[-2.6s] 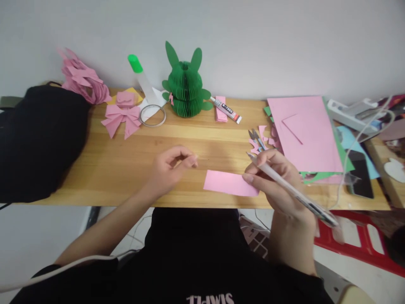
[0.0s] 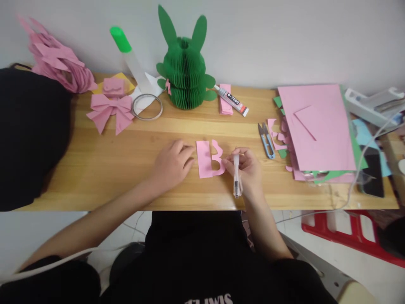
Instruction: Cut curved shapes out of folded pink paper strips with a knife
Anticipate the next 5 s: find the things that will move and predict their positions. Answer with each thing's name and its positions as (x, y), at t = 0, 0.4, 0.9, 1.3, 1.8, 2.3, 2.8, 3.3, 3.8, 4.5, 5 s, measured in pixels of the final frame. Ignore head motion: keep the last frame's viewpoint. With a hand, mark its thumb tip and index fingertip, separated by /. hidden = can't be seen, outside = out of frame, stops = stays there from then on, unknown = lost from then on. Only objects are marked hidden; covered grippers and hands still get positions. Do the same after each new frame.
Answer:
clear white pen: (237, 174) (217, 173) (215, 176) (212, 175) (211, 176) (210, 176) (209, 176) (210, 175) (213, 175) (210, 184) (208, 185)
curved pink paper template: (218, 158) (205, 160) stops
left hand: (190, 157)/(195, 152) (189, 160)/(200, 160) (191, 160)/(201, 153) (192, 160)/(201, 153) (192, 158)/(197, 150) (191, 158)/(197, 147) (191, 158)/(196, 148) (198, 166)/(197, 148) (197, 167)/(197, 148) (194, 160)/(197, 149) (194, 163)/(199, 154)
right hand: (220, 160)/(233, 155) (208, 160)/(215, 157) (209, 161)/(214, 160) (207, 161)/(212, 159) (207, 161)/(212, 158) (207, 161)/(211, 159) (206, 161)/(210, 158) (207, 161)/(210, 158) (209, 162)/(212, 157) (208, 172)/(198, 167) (208, 169)/(199, 167)

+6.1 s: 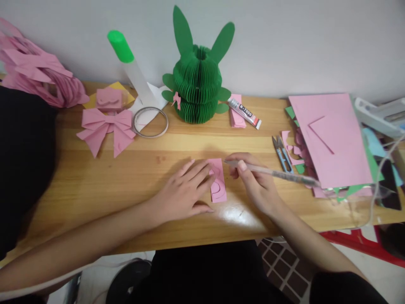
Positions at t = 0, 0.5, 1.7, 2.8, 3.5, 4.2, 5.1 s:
clear white pen: (272, 172) (258, 161) (255, 166) (261, 191) (239, 215) (244, 230) (246, 232)
left hand: (215, 209)/(215, 176) (217, 206)/(215, 177) (214, 201)/(216, 177) stops
right hand: (236, 164)/(226, 163) (226, 159)/(224, 164) (225, 158)/(219, 159) (230, 176)/(224, 174) (228, 203)/(222, 198) (229, 215)/(221, 210) (228, 209)/(220, 202)

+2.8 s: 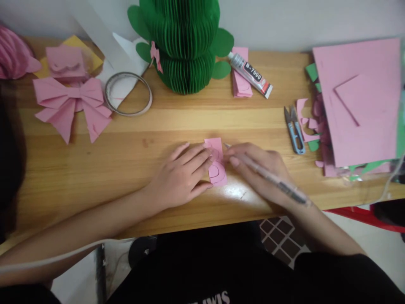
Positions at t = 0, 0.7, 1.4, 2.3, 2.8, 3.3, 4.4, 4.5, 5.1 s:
clear white pen: (268, 176) (240, 200) (245, 216) (247, 219) (255, 212) (263, 152) (254, 154) (254, 154) (249, 148)
right hand: (230, 159)/(223, 156) (227, 187)/(222, 182) (229, 200)/(219, 196) (227, 194)/(219, 188) (226, 188)/(216, 181) (229, 148)/(223, 148) (221, 148)/(216, 146) (220, 148)/(214, 144) (213, 146)/(207, 141)

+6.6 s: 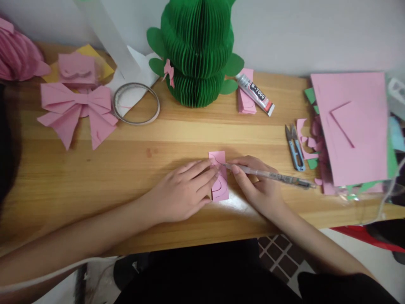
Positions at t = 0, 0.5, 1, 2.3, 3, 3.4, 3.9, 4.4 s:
clear white pen: (268, 175) (270, 180) (271, 183) (268, 185) (264, 181) (264, 185) (259, 185) (265, 181)
left hand: (214, 196)/(218, 175) (214, 197)/(219, 180) (213, 197)/(219, 179) (210, 198)/(217, 181) (211, 197)/(214, 184) stops
right hand: (232, 168)/(226, 165) (232, 172)/(227, 170) (232, 174)/(226, 173) (229, 177)/(224, 177) (227, 173)/(221, 172) (226, 176)/(221, 175) (222, 179)/(215, 176) (228, 176)/(222, 172)

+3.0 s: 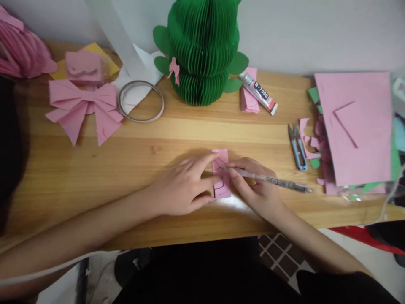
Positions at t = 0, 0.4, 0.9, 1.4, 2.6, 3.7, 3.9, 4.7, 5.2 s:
clear white pen: (267, 179) (267, 183) (262, 183) (268, 179) (263, 180) (267, 193) (254, 197) (249, 199) (266, 182)
right hand: (229, 171)/(224, 170) (228, 174)/(224, 172) (224, 177)/(218, 174) (230, 173)/(225, 170) (227, 172)/(221, 168) (235, 173)/(224, 161) (231, 176)/(219, 162) stops

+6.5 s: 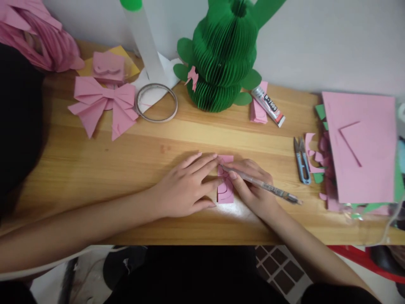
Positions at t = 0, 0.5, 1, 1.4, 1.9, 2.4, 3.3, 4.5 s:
clear white pen: (261, 184) (261, 183) (268, 220) (253, 230) (249, 230) (272, 215) (262, 205) (279, 216)
left hand: (216, 203)/(219, 184) (216, 202)/(219, 184) (215, 201)/(222, 180) (214, 198)/(223, 180) (207, 220)/(217, 198) (205, 220)/(214, 199) (205, 218)/(218, 199) (205, 219)/(218, 198)
right hand: (229, 173)/(220, 168) (230, 172)/(221, 168) (242, 199)/(232, 184) (231, 204)/(226, 192) (229, 202)/(225, 192) (246, 193)/(234, 181) (233, 190)/(222, 185) (240, 195)/(233, 197)

